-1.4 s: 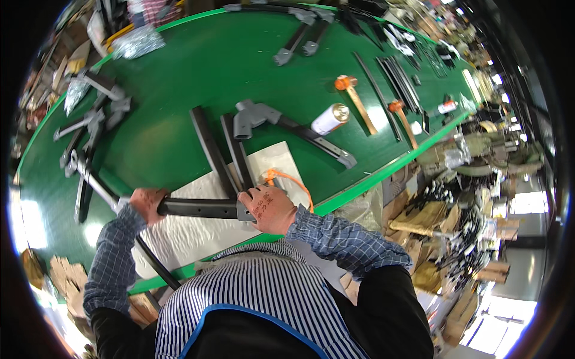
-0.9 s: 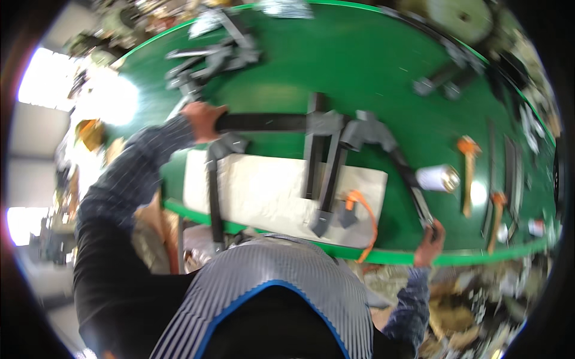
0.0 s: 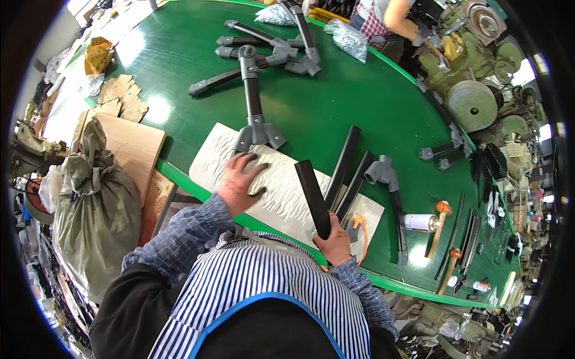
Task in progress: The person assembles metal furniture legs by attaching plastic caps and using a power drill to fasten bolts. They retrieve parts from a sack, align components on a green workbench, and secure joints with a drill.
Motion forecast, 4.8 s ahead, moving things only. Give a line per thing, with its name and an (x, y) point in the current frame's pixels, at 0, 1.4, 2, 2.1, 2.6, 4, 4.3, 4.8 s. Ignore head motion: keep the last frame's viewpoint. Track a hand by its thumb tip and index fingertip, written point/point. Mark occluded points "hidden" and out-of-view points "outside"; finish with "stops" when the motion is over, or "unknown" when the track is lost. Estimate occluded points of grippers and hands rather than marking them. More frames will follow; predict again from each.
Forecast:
Y-shaped black tube frame with grey joint: (247, 140) (245, 95) (254, 73) (259, 73) (277, 66) (300, 70) (286, 71) (278, 72)
black metal tube with grey end cap: (317, 206) (376, 210) (373, 197) (372, 197) (371, 195) (379, 202) stops
left hand: (262, 192)/(269, 169) (240, 147)/(237, 131) (251, 123)/(246, 105) (256, 122)/(251, 105) (269, 110)/(265, 95) (290, 108)/(287, 99) (277, 108)/(276, 97) (272, 107)/(270, 101)
right hand: (315, 235)/(328, 210) (366, 209)/(374, 202) (362, 198)/(371, 193) (361, 198)/(370, 192) (362, 194)/(370, 191) (372, 212)/(370, 194) (380, 205)/(371, 188) (389, 199)/(376, 183)

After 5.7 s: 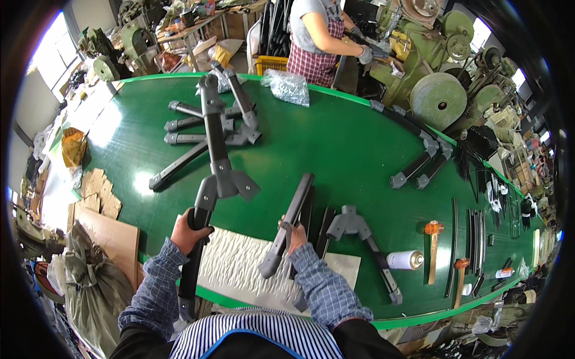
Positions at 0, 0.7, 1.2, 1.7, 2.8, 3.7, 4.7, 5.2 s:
Y-shaped black tube frame with grey joint: (208, 192) (284, 177) (276, 175) stops
black metal tube with grey end cap: (288, 224) (309, 233) (298, 230) (313, 246) (301, 260) (307, 234) (303, 252) (307, 247)
left hand: (212, 230)/(204, 217) (273, 201)/(270, 188) (262, 190)/(261, 174) (240, 248)/(245, 240) (215, 275)/(221, 269) (218, 277)/(223, 272) (219, 277)/(224, 271) (218, 273)/(222, 267)
right hand: (283, 221)/(286, 217) (303, 234)/(307, 226) (308, 220)/(299, 222) (332, 233)/(318, 227) (310, 246)/(305, 237) (332, 228)/(321, 218) (311, 235)/(305, 240) (315, 234)/(305, 238)

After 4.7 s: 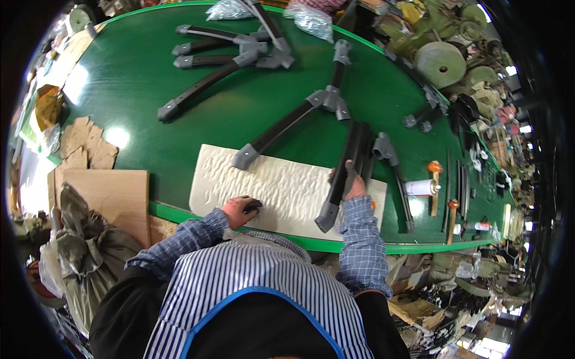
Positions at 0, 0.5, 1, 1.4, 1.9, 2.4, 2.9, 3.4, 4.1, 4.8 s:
black metal tube with grey end cap: (341, 177) (341, 173) (339, 171) (350, 174) (347, 169) (342, 166) (341, 166) (365, 175) (379, 250) (339, 198)
left hand: (256, 213)/(258, 206) (253, 208)/(255, 201) (249, 208)/(252, 200) (248, 204)/(251, 197) (252, 204)/(251, 197) (256, 217)/(253, 206) (260, 216)/(256, 206) (254, 215)/(253, 205) (267, 207)/(267, 198) (311, 200)/(324, 182)
right hand: (351, 159)/(341, 165) (349, 159)/(338, 164) (347, 157)/(336, 162) (356, 158)/(347, 167) (349, 160)/(349, 161) (341, 154)/(344, 156) (341, 154)/(345, 155) (366, 173)/(365, 166) (378, 253)/(383, 246) (445, 215)/(447, 200)

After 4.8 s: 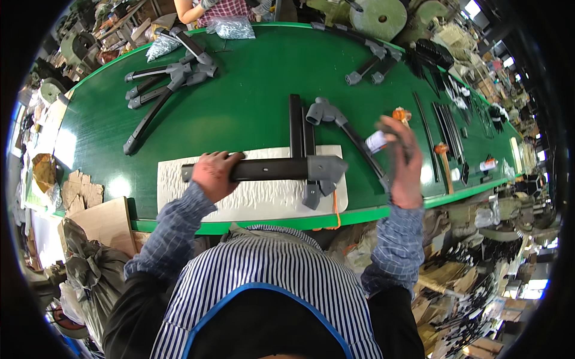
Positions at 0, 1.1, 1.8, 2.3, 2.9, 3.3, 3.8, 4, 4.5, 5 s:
black metal tube with grey end cap: (265, 170) (244, 175) (199, 123) (203, 97) (211, 94) (214, 93) (214, 95) (214, 97) (215, 99) (217, 102)
left hand: (237, 179)/(242, 158) (220, 201)/(228, 202) (197, 106)/(225, 112) (203, 87)/(220, 95) (207, 80)/(228, 82) (211, 78)/(231, 81) (211, 78)/(231, 81) (212, 79)/(232, 81) (213, 80)/(233, 79) (215, 83)/(234, 83)
right hand: (382, 146)/(378, 129) (300, 103)/(286, 96) (223, 81)/(224, 65) (223, 68)/(218, 61) (231, 69)/(234, 63) (236, 69)/(238, 65) (236, 70)/(238, 66) (236, 71)/(239, 68) (236, 72)/(240, 70) (238, 74)/(241, 72)

